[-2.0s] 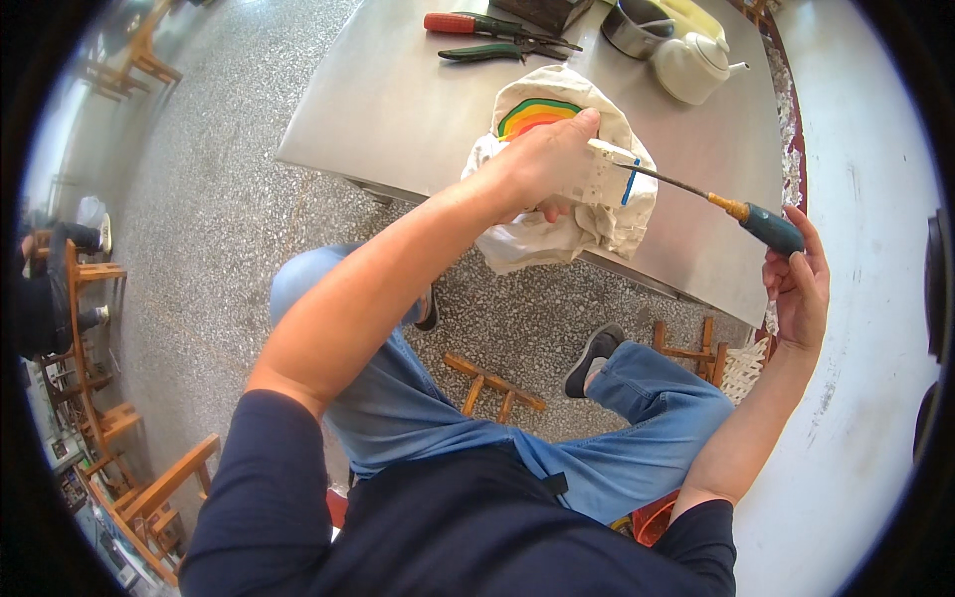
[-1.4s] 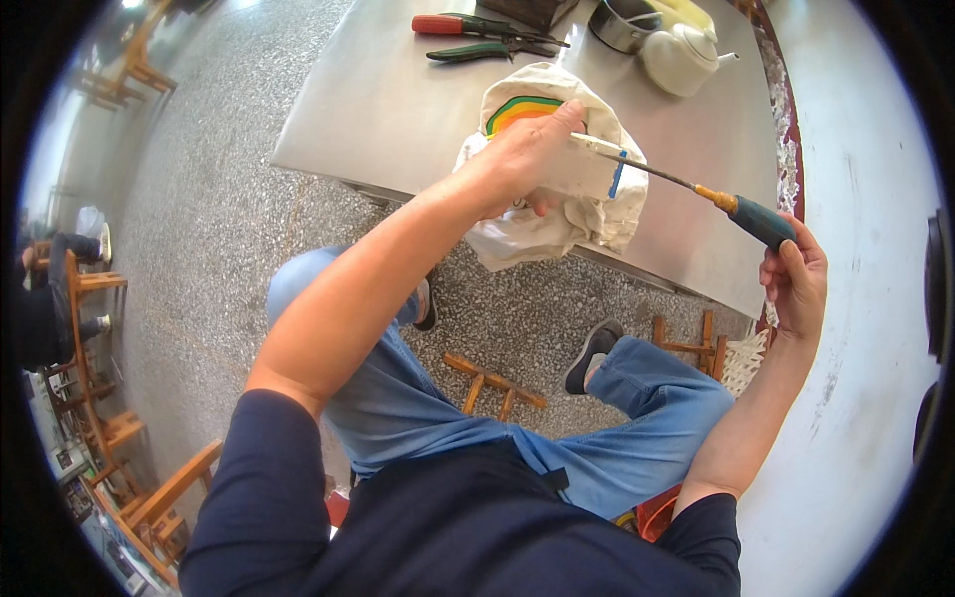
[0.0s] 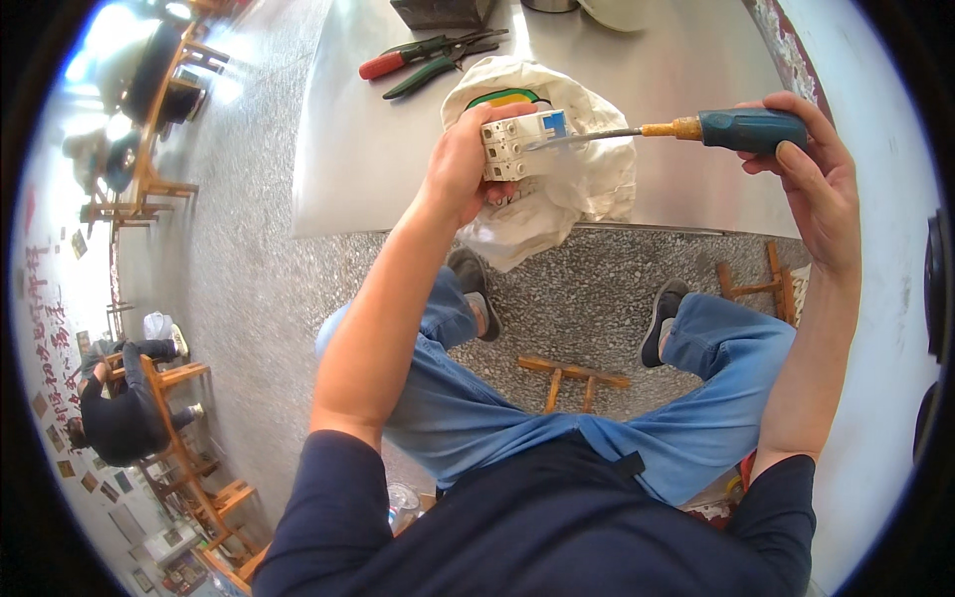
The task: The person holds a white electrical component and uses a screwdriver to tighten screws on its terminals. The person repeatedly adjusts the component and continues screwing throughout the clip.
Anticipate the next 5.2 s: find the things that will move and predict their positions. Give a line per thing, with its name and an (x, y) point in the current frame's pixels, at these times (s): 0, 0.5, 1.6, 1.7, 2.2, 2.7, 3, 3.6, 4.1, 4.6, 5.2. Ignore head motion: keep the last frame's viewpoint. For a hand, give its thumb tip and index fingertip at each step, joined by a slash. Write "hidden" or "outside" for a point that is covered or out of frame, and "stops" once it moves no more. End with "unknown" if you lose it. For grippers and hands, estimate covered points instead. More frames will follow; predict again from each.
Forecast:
white circuit breaker with blue switch: (525, 145) (519, 148) (533, 146) (533, 145) (543, 146) (561, 139) stops
screwdriver with teal and yellow handle: (683, 128) (673, 131) (678, 144) (676, 141) (690, 137) (701, 127) stops
left hand: (487, 107)/(536, 110) (482, 104)/(533, 111) (480, 89)/(539, 117) (479, 89)/(539, 118) (488, 86)/(544, 118) (501, 82)/(549, 114) (505, 80)/(554, 117) stops
right hand: (781, 144)/(763, 95) (774, 142)/(753, 97) (760, 152)/(756, 90) (759, 157)/(754, 88) (765, 139)/(757, 87) (769, 126)/(759, 89) (773, 131)/(761, 87) (771, 137)/(761, 85) (774, 140)/(765, 84) (772, 132)/(763, 87) (771, 128)/(767, 82)

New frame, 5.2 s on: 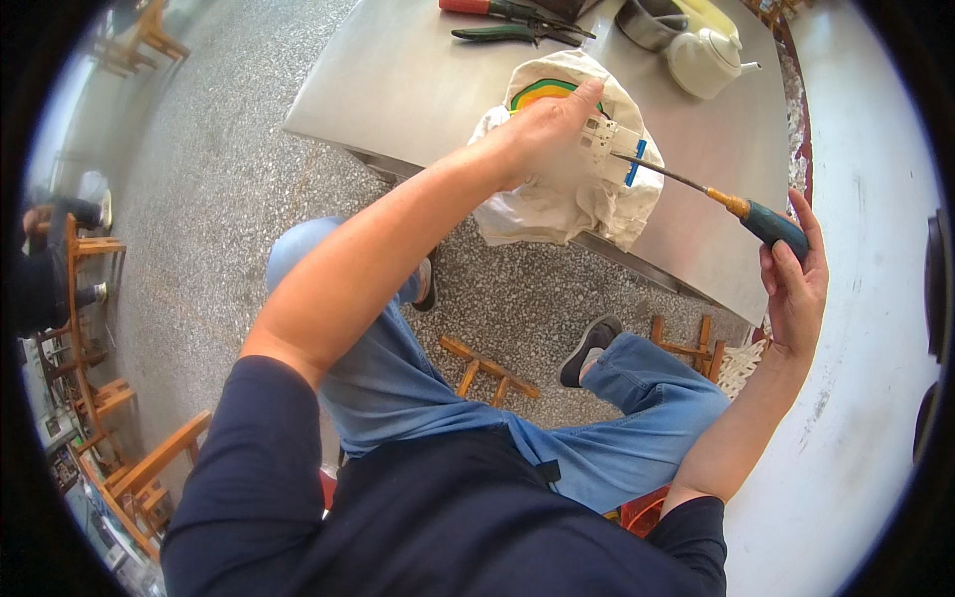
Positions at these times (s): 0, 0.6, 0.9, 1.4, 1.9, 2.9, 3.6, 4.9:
white circuit breaker with blue switch: (604, 151) (603, 149) (603, 149) (602, 148) (601, 146) (590, 148) (583, 147) (568, 142)
left hand: (590, 81)/(597, 128) (587, 80)/(599, 130) (587, 82)/(599, 128) (587, 84)/(597, 128) (584, 80)/(595, 124) (580, 82)/(589, 129) (576, 79)/(589, 126) (556, 87)/(591, 120)
right hand: (781, 229)/(790, 193) (785, 234)/(785, 200) (786, 235)/(785, 196) (778, 233)/(783, 204) (769, 244)/(775, 211) (769, 255)/(774, 221) (765, 268)/(771, 235) (771, 261)/(788, 224)

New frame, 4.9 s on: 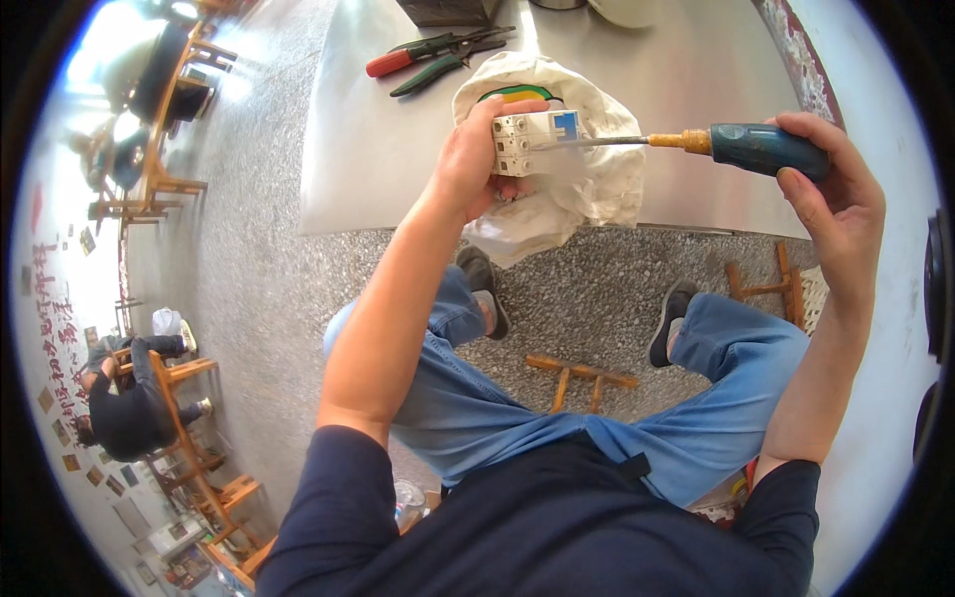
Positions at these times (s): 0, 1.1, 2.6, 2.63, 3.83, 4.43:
screwdriver with teal and yellow handle: (689, 142) (681, 152) (689, 156) (692, 154) (683, 160) (691, 160)
right hand: (782, 172)/(780, 118) (784, 194)/(775, 146) (779, 193)/(781, 139) (781, 191)/(781, 139) (770, 204)/(773, 148) (766, 211)/(769, 147)

